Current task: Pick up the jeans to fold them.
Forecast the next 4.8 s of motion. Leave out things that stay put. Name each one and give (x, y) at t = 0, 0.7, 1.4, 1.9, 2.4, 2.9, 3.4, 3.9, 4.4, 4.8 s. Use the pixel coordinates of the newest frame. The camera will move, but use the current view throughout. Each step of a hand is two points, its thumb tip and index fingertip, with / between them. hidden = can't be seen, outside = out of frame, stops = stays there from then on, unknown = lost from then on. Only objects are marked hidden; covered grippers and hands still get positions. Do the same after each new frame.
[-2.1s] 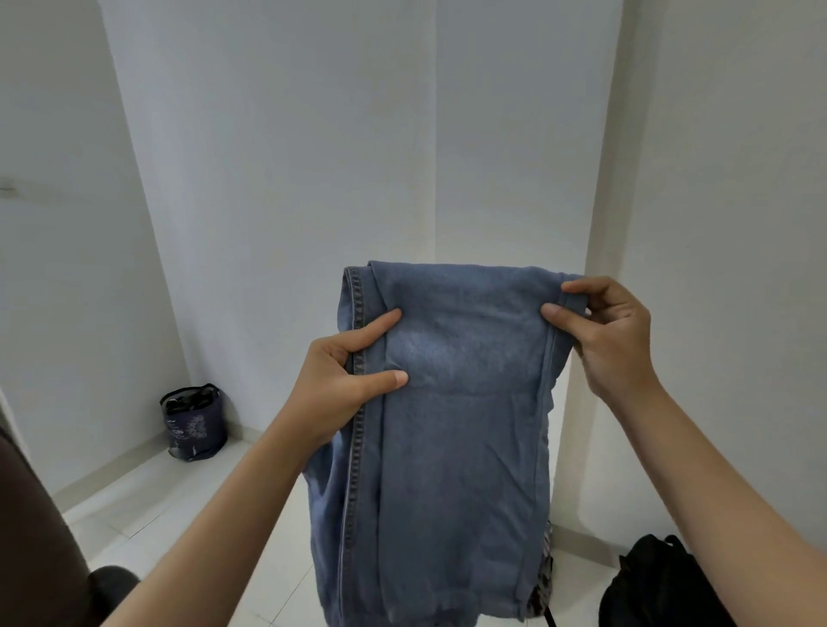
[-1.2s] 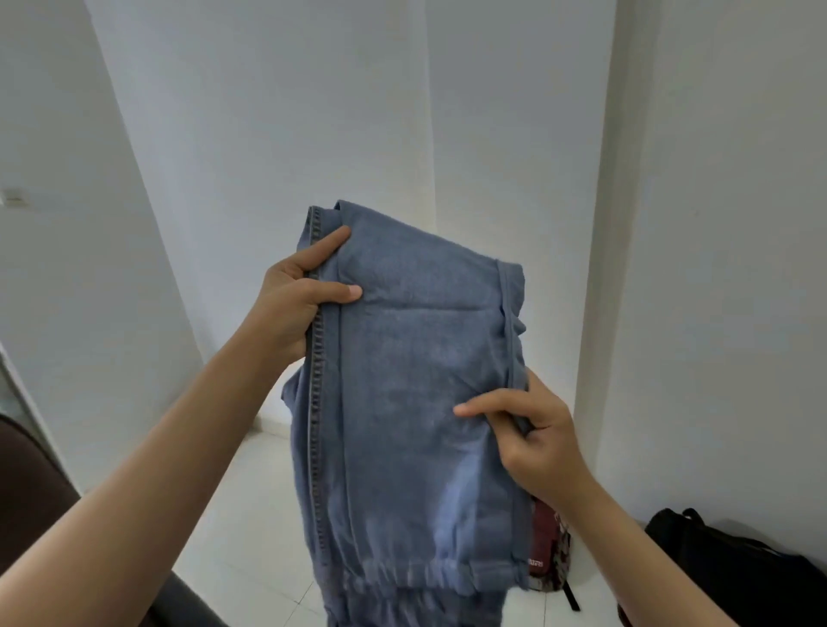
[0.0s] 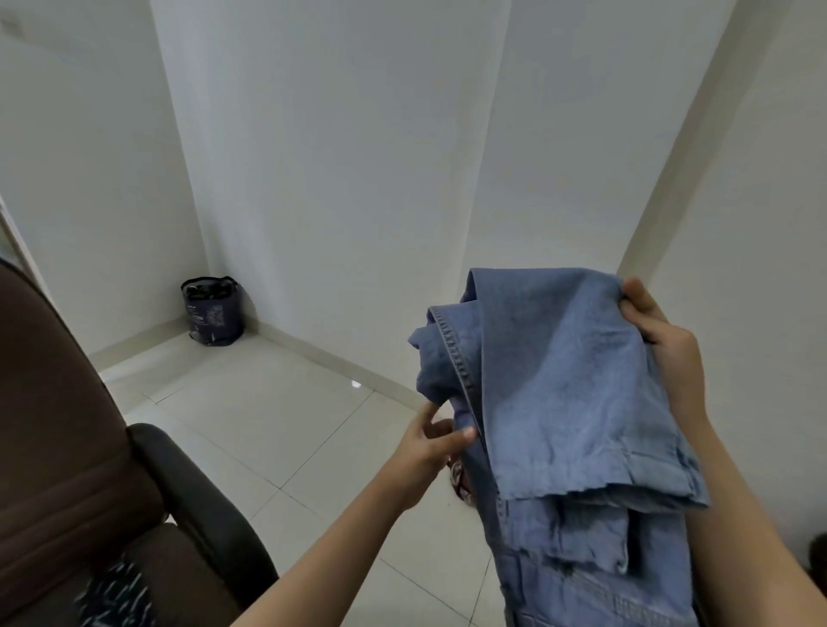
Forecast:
light blue jeans: (569, 446) (514, 470) (478, 469) (481, 484) (475, 514) outside outside hidden hidden hidden
left hand: (482, 439)/(462, 396) (452, 442)/(452, 406) (421, 415)/(413, 375) (414, 423)/(415, 386) (399, 453)/(404, 412) (434, 524)/(427, 489) outside unknown
right hand: (614, 301)/(613, 282) (583, 350)/(581, 333) (535, 423)/(600, 370) (556, 446)/(576, 399) (558, 506)/(592, 471) (591, 615)/(621, 579) unknown

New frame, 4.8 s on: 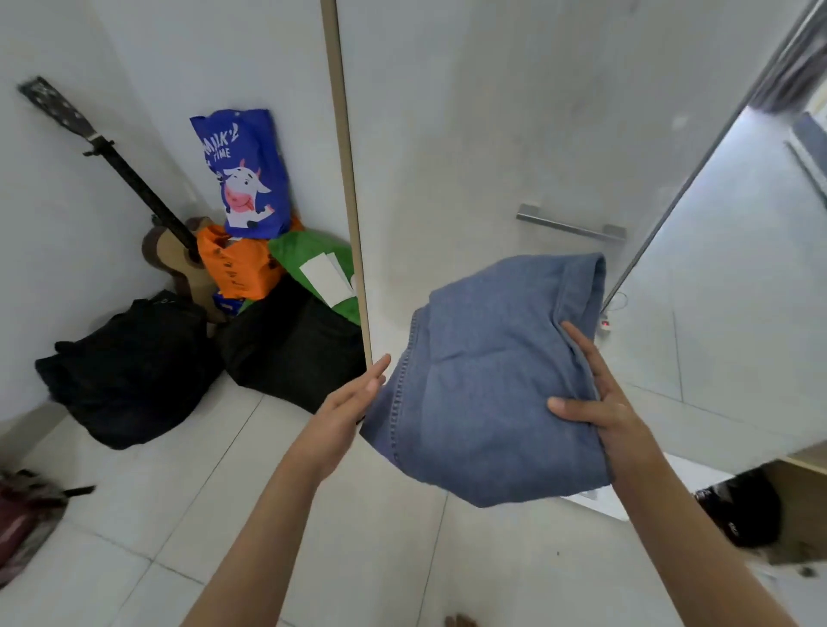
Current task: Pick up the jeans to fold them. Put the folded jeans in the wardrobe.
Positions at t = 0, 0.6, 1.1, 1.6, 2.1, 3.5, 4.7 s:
light blue jeans: (498, 381) (659, 481) outside outside outside outside outside
left hand: (388, 373)/(396, 352) (573, 472)/(578, 437) (801, 531)/(792, 493) outside outside outside outside
right hand: (547, 410)/(550, 328) (737, 529)/(733, 427) outside outside outside outside outside

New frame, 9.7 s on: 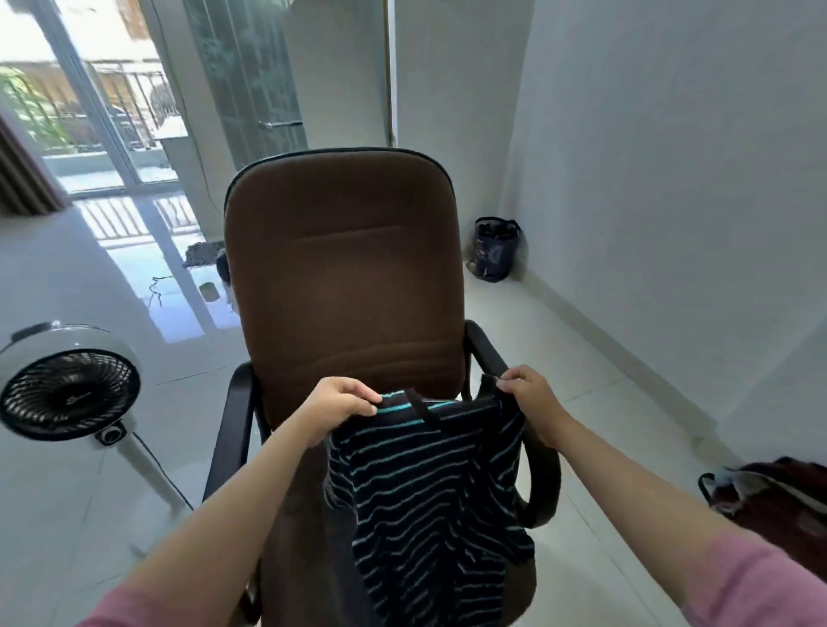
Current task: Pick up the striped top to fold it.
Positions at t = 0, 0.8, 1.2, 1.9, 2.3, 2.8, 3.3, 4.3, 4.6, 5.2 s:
black top with teal stripes: (433, 504) (524, 579) (495, 582) (585, 564) (598, 564) (596, 601) (571, 559) outside (549, 567) (431, 396)
left hand: (372, 417)/(379, 405) (373, 445)/(407, 434) (344, 389)/(391, 397) (431, 309)/(414, 305) (422, 316)/(435, 284) (433, 343)/(474, 311) (423, 357)/(443, 333) (408, 366)/(465, 334) (375, 337)/(431, 301) (316, 197)/(326, 170)
right hand: (495, 385)/(500, 386) (620, 368)/(645, 362) (668, 352)/(652, 375) (707, 279)/(793, 260) (759, 309)/(810, 257) (739, 322)/(785, 281) (717, 340)/(744, 290) (726, 320)/(710, 279) (671, 288)/(669, 259) (496, 181)/(482, 158)

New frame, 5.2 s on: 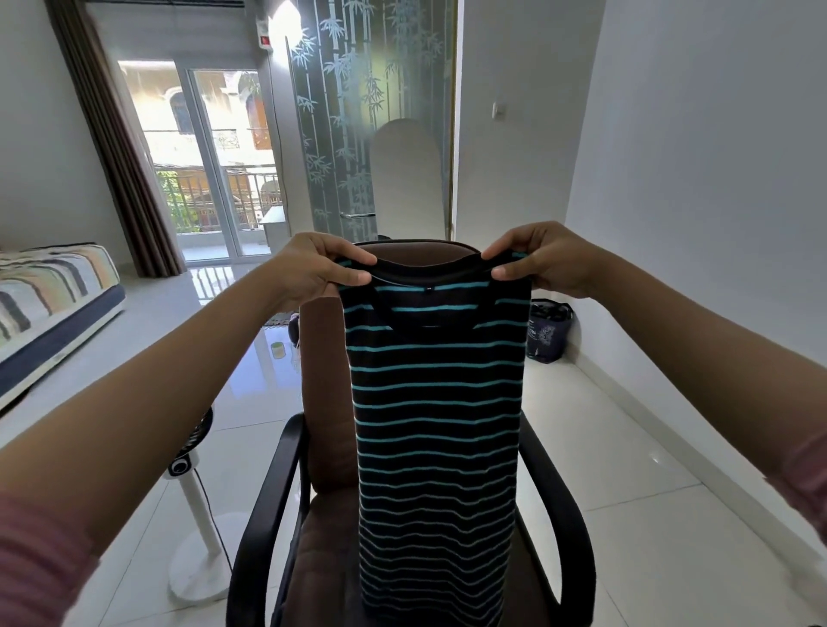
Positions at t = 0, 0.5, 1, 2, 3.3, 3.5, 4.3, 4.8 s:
black top with teal stripes: (437, 440) (388, 343) (387, 417) outside outside outside outside outside
left hand: (365, 281)/(374, 264) (344, 248)/(349, 233) (336, 352)/(348, 336) outside outside outside outside outside
right hand: (496, 276)/(485, 260) (446, 248)/(438, 234) (450, 346)/(437, 330) outside outside outside outside unknown

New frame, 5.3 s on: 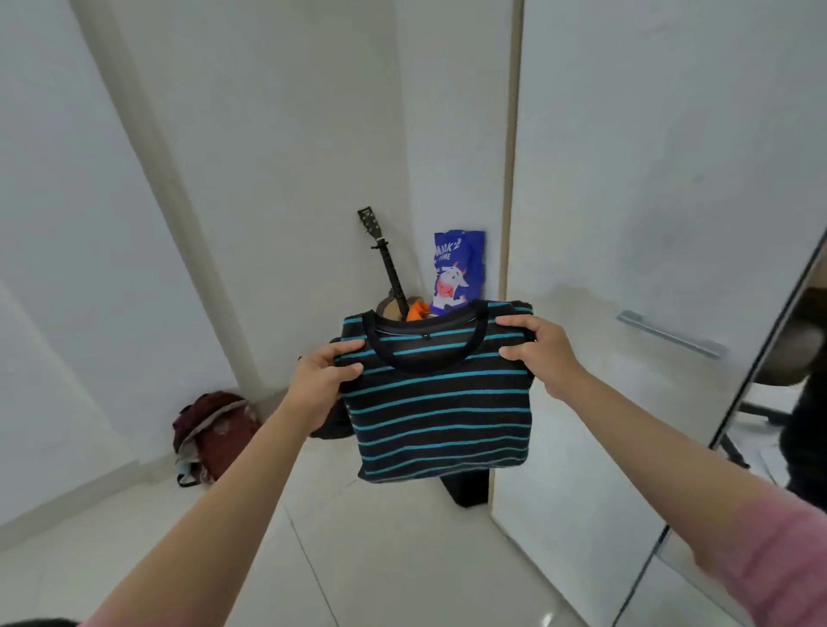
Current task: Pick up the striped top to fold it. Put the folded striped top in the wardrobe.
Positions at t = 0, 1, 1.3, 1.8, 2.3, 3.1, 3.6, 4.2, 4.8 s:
left hand: (360, 369)/(364, 345) outside unknown

